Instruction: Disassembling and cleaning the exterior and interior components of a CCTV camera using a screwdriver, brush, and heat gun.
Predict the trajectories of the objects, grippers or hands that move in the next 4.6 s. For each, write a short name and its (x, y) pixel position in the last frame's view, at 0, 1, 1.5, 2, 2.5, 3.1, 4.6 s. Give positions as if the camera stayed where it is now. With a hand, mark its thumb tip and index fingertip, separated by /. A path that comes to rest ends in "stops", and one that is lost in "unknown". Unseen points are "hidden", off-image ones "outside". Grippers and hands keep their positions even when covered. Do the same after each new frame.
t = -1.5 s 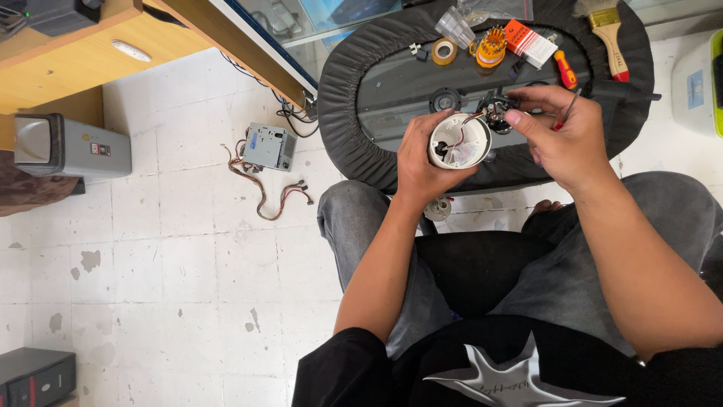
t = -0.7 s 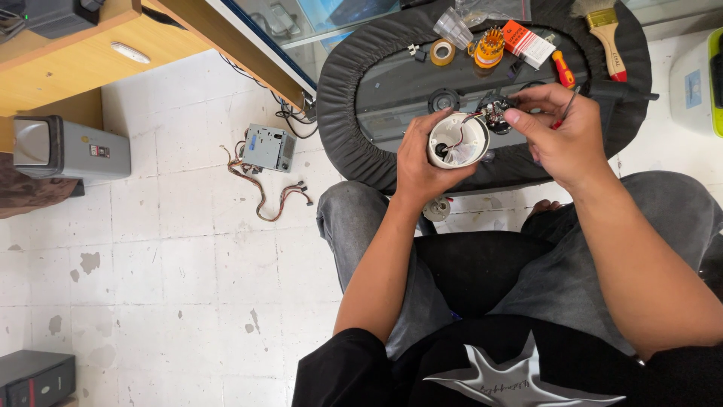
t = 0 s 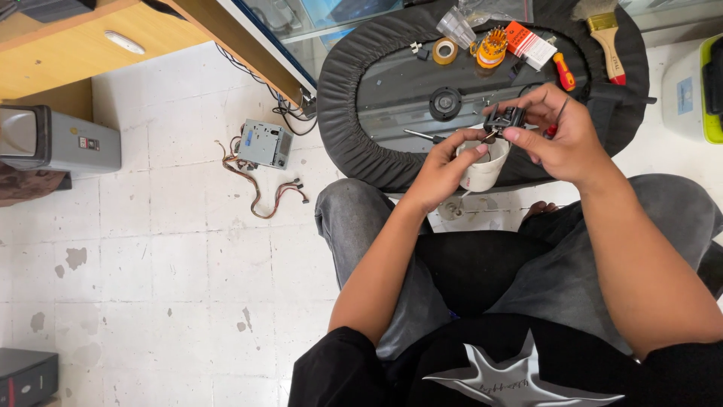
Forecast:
white CCTV camera housing with cable: (482, 165) (493, 167) (497, 165) (452, 140) (411, 136) (441, 149) (420, 143)
black camera circuit board module: (504, 120) (509, 127) (542, 109) (525, 95) (522, 131) (521, 139) (521, 139)
small screwdriver with clear and red handle: (555, 122) (539, 116) (588, 82) (562, 91) hidden hidden (539, 97)
left hand: (483, 146)/(491, 140) (498, 152)/(497, 157) (499, 146)/(500, 156) (439, 116)/(445, 122) (392, 113)/(398, 116) (426, 131)/(432, 124) (445, 163)/(411, 125)
right hand: (506, 130)/(520, 115) (494, 122)/(492, 121) (551, 83)/(527, 93) (523, 80)/(523, 82) (519, 149)/(525, 115) (449, 173)/(444, 147) (529, 111)/(541, 80)

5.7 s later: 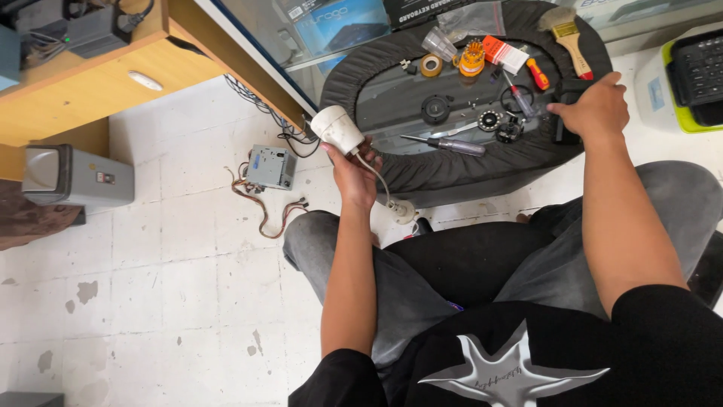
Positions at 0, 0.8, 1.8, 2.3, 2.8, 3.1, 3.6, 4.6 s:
white CCTV camera housing with cable: (337, 130) (381, 162) (398, 180) (404, 181) (399, 196) stops
black handheld heat gun: (569, 105) (567, 190) (483, 222) (473, 220) (465, 229) (461, 235) (457, 235) (450, 227)
left hand: (321, 146)/(358, 133) (370, 175)/(403, 168) (392, 188)/(404, 186) (418, 191)/(403, 182) (402, 198)/(378, 178) (404, 199)/(381, 179) stops
right hand: (546, 106)/(613, 80) (581, 169)/(539, 160) (503, 219)/(477, 196) (494, 220)/(471, 194) (488, 229)/(460, 199) (478, 232)/(452, 203) (471, 229)/(448, 205) (452, 238)/(443, 195)

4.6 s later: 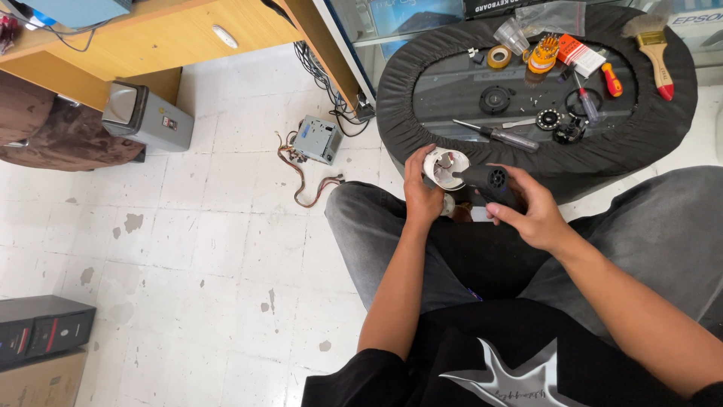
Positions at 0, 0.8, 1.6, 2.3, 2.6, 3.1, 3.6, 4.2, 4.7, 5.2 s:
white CCTV camera housing with cable: (445, 168) (445, 164) (416, 157) (418, 161) (421, 161) (423, 161) (424, 162) (432, 152) (446, 150) (443, 149)
black handheld heat gun: (493, 189) (505, 175) (512, 171) (497, 176) (497, 173) (501, 180) (509, 181) (576, 136) (633, 124) (626, 122)
left hand: (448, 173)/(433, 147) (450, 173)/(427, 145) (421, 154)/(429, 163) (412, 154)/(429, 167) (414, 155)/(429, 170) (421, 154)/(434, 170) (420, 154)/(434, 170) (452, 153)/(442, 160) (470, 155)/(442, 158) (457, 153)/(427, 150)
right hand: (490, 208)/(489, 166) (496, 187)/(494, 168) (499, 176)/(502, 167) (488, 173)/(483, 168) (504, 171)/(490, 162) (505, 182)/(494, 169) (514, 182)/(502, 168) (559, 154)/(593, 124) (610, 133)/(647, 121) (659, 69)/(677, 63)

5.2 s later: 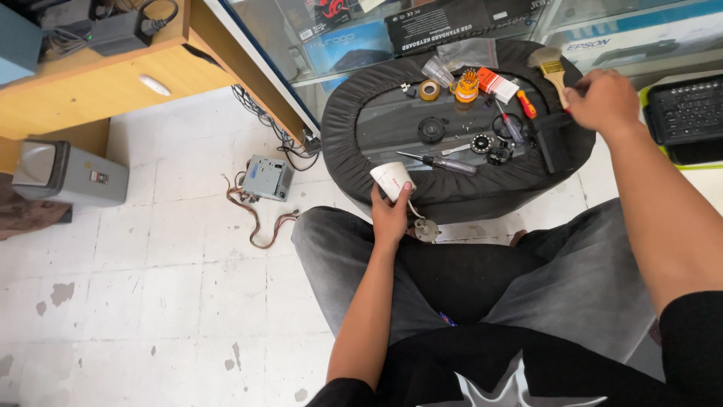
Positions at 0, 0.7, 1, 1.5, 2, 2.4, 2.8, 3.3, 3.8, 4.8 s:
white CCTV camera housing with cable: (393, 181) (380, 198) (379, 196) (380, 194) (370, 204) (380, 201) (389, 194) (408, 189) (432, 182) (442, 178)
wooden paintbrush with red tip: (555, 77) (545, 80) (549, 50) (399, 225) (385, 219) (402, 205) (407, 229) (433, 195) (467, 219) (491, 210)
left hand: (407, 186)/(378, 182) (398, 213)/(364, 203) (397, 211)/(360, 204) (396, 216)/(363, 205) (386, 224)/(353, 213) (392, 222)/(362, 205) (396, 219)/(368, 201) (403, 215)/(394, 186) (424, 207)/(415, 176) (432, 203)/(419, 172)
right hand: (567, 91)/(580, 86) (549, 100)/(560, 97) (571, 53)/(563, 74) (420, 184)/(420, 171) (399, 195)/(396, 186) (408, 180)/(407, 175) (419, 198)/(417, 191) (438, 175)/(441, 170) (456, 199)/(455, 197) (463, 190)/(465, 186)

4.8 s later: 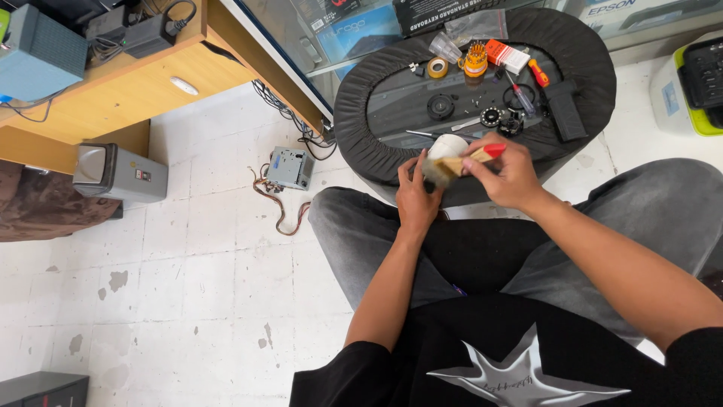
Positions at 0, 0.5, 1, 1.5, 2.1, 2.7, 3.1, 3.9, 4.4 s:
white CCTV camera housing with cable: (446, 154) (451, 163) (423, 157) (400, 162) (401, 166) (394, 170) (407, 165) (432, 158) (448, 157)
wooden paintbrush with red tip: (459, 164) (477, 143) (452, 147) (427, 158) (426, 172) (430, 161) (437, 156) (456, 164) (460, 171)
left hand: (438, 180)/(422, 149) (438, 182)/(426, 155) (436, 177)/(404, 167) (406, 175)/(389, 174) (387, 171)/(406, 187) (376, 175)/(413, 182) (402, 168)/(416, 184) (440, 177)/(417, 173) (449, 182)/(422, 164)
right hand: (461, 161)/(462, 157) (476, 140)/(479, 136) (460, 152)/(462, 153) (434, 160)/(432, 159) (429, 168)/(428, 170) (437, 162)/(433, 159) (444, 159)/(443, 156) (461, 161)/(460, 158) (467, 168)/(463, 168)

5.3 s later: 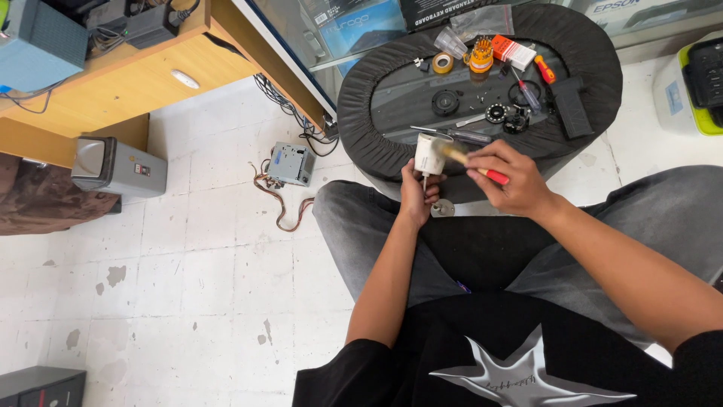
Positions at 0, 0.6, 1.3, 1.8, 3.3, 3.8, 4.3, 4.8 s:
white CCTV camera housing with cable: (429, 155) (418, 148) (440, 156) (432, 156) (431, 160) (437, 160) (437, 160) (415, 163)
wooden paintbrush with red tip: (465, 159) (465, 162) (479, 141) (467, 153) (473, 142) (485, 136) (492, 136) (467, 147)
left hand: (414, 159)/(434, 164) (433, 158)/(420, 156) (457, 170)/(431, 156) (456, 169)/(418, 158) (430, 161)/(423, 152) (454, 177)/(419, 149) (449, 170)/(417, 148) (404, 153)/(411, 166)
right hand: (468, 169)/(464, 166) (471, 162)/(469, 162) (490, 139)/(488, 139) (470, 162)/(470, 159) (480, 146)/(478, 145) (492, 134)/(491, 129) (503, 130)/(506, 125) (476, 150)/(476, 146)

